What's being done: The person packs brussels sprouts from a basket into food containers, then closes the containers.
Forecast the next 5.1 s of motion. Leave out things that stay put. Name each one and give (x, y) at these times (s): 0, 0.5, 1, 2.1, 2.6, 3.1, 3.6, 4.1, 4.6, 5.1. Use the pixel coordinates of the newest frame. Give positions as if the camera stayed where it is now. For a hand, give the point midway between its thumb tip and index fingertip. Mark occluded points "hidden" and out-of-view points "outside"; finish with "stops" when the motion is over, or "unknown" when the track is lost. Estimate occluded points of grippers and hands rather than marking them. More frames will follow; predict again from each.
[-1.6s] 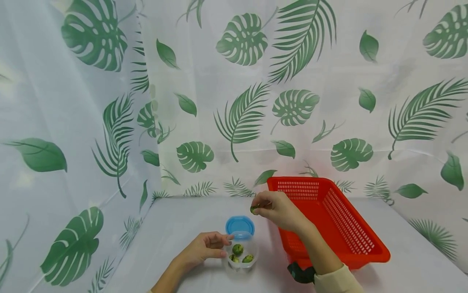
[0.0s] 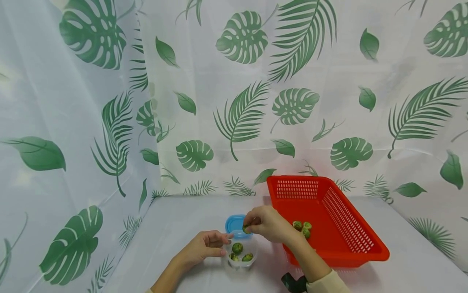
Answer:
dark green brussels sprout: (246, 229) (244, 235) (243, 240) (245, 247) stops
right hand: (252, 228) (249, 234) (248, 238) (248, 245) (248, 247) (249, 245) (248, 240) (246, 231) (246, 222) (250, 209)

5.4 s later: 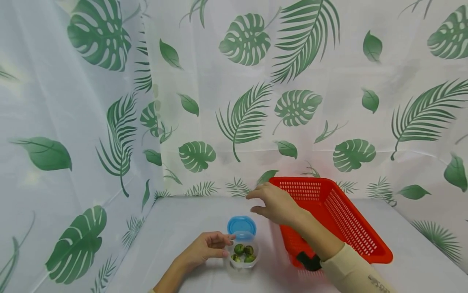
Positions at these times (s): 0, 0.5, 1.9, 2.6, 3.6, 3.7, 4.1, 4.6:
right hand: (255, 205) (265, 199) (293, 196) (297, 206) (302, 218) (303, 219) (304, 222) (305, 225)

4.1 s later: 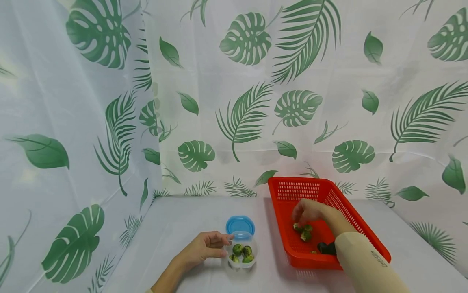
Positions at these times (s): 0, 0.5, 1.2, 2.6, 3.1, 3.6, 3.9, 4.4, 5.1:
green brussels sprout: (298, 227) (297, 227) (296, 226) (290, 215) (284, 206) (279, 197) (275, 194) (264, 194) (249, 201)
right hand: (303, 223) (304, 225) (304, 225) (296, 215) (291, 204) (287, 197) (282, 194) (270, 193) (256, 202)

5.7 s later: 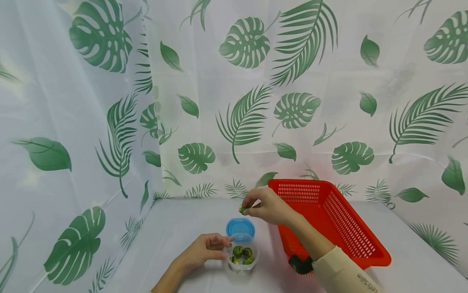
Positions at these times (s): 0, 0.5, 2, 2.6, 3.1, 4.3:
green brussels sprout: (243, 210) (240, 219) (237, 244) (235, 249) stops
right hand: (249, 211) (246, 219) (244, 244) (242, 248) stops

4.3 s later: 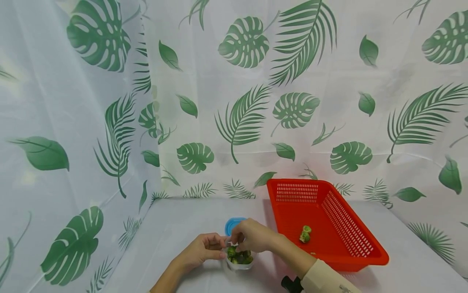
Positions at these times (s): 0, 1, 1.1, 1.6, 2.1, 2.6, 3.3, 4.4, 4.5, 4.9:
right hand: (242, 248) (244, 226) (245, 222) (250, 206) (258, 198) (268, 191) (286, 188) (298, 199) (299, 200) (300, 205)

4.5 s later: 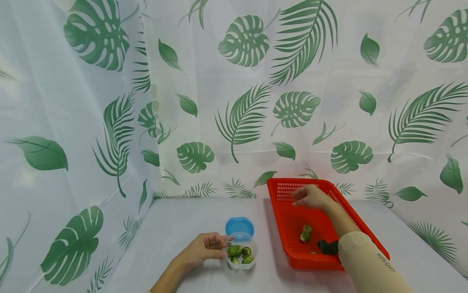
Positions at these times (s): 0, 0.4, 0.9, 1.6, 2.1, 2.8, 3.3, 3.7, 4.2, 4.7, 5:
small pale green brussels sprout: (307, 229) (307, 229) (307, 229) (307, 229) (307, 229) (306, 229) (305, 228) (304, 224) (302, 222) (301, 219) (300, 216)
right hand: (300, 200) (301, 205) (303, 211) (307, 216) (309, 222) (309, 225) (309, 225) (308, 221) (308, 218) (306, 216) (306, 214)

